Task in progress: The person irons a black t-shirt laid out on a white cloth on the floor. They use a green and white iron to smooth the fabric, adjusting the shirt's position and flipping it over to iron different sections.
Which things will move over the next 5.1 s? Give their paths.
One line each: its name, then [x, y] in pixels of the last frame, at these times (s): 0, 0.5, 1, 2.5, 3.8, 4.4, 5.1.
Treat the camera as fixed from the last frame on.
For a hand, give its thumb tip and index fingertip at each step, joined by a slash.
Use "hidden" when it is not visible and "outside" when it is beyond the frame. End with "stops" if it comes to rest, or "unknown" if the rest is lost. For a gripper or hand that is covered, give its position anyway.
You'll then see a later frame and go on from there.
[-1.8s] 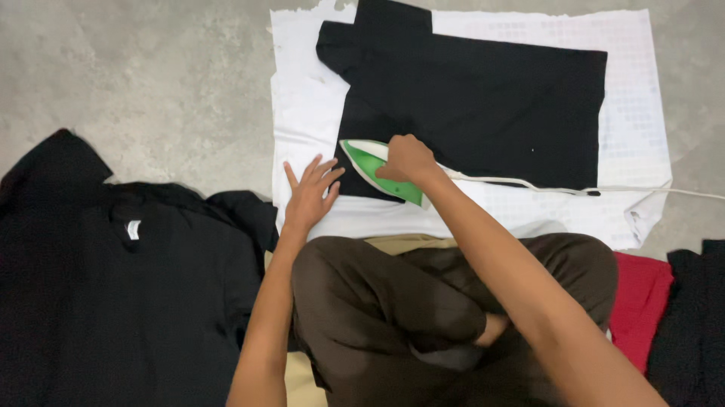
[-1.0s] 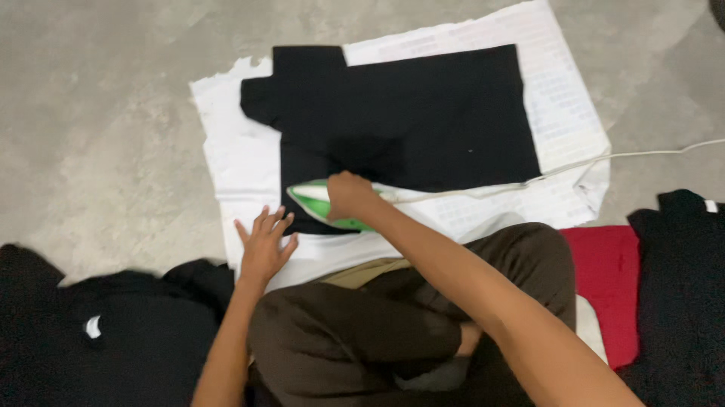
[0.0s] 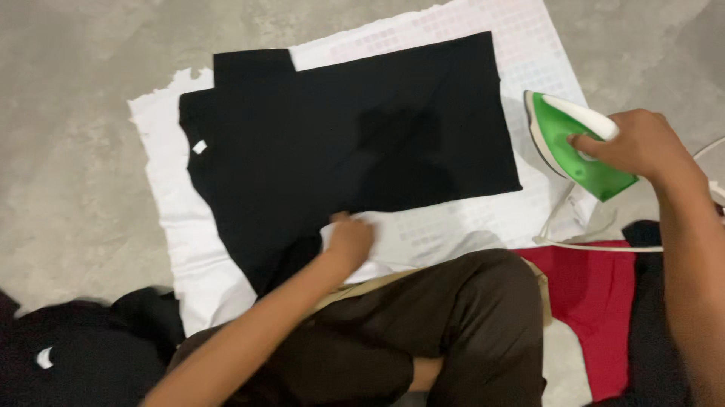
green and white iron: [578, 147] [535, 139] [390, 202] [473, 128] [485, 174] [287, 192] [249, 201]
left hand: [362, 240]/[368, 239] [511, 201]/[513, 200] [272, 236]/[235, 187] [278, 242]/[237, 183] [273, 247]/[232, 186] [238, 245]/[200, 184] [225, 250]/[188, 185]
right hand: [573, 141]/[607, 154] [534, 140]/[551, 143] [367, 214]/[397, 201] [451, 114]/[483, 120] [473, 185]/[498, 174] [258, 200]/[289, 182] [226, 219]/[252, 198]

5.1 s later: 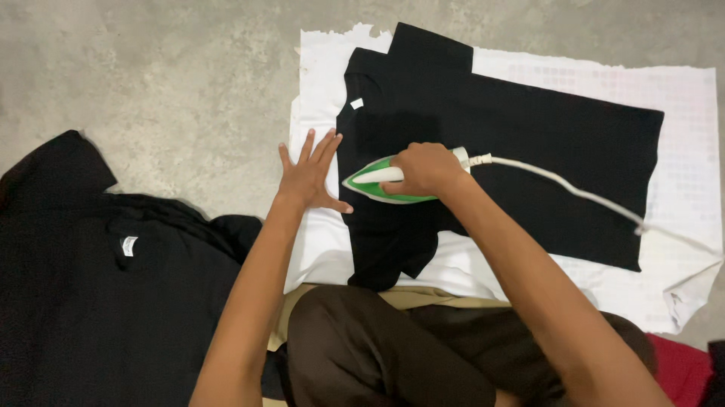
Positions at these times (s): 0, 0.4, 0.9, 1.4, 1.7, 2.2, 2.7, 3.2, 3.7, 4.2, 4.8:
green and white iron: [401, 177] [396, 175] [408, 174] [596, 220] [518, 194] [493, 172] [526, 176] [543, 201] [472, 198] [609, 233] [447, 169]
left hand: [351, 214]/[340, 137] [353, 219]/[337, 135] [350, 221]/[338, 135] [359, 218]/[338, 135] [391, 196]/[359, 125] [390, 202]/[354, 127] [390, 201]/[356, 126] [390, 202]/[356, 126] [393, 210]/[357, 126] [386, 215]/[355, 127] [386, 214]/[356, 126]
right hand: [377, 186]/[398, 176] [372, 180]/[395, 167] [380, 170]/[402, 165] [585, 217]/[603, 225] [494, 195]/[518, 197] [468, 168]/[492, 168] [504, 176]/[528, 178] [526, 206]/[551, 206] [442, 202]/[465, 203] [602, 240]/[620, 238] [420, 157]/[448, 163]

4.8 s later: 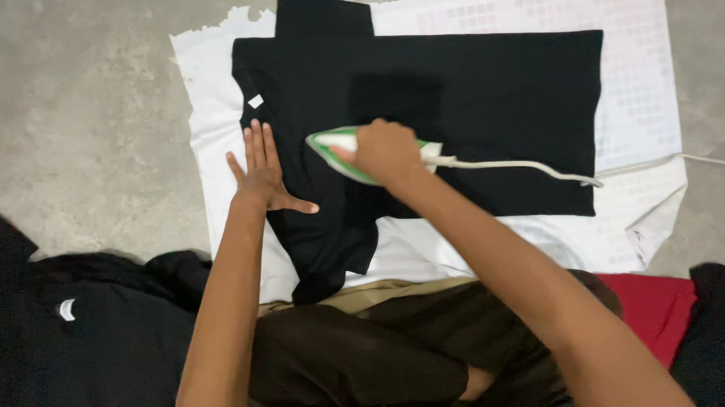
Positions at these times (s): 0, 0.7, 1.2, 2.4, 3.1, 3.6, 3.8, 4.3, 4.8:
green and white iron: [367, 155] [368, 146] [539, 129] [464, 144] [550, 174] [383, 169] [484, 181] [480, 181] [415, 182]
right hand: [332, 150]/[370, 146] [330, 147]/[362, 144] [524, 120]/[553, 125] [433, 152]/[464, 148] [533, 179]/[563, 180] [347, 176]/[373, 165] [464, 186]/[495, 182] [454, 188]/[487, 180] [385, 193]/[418, 180]

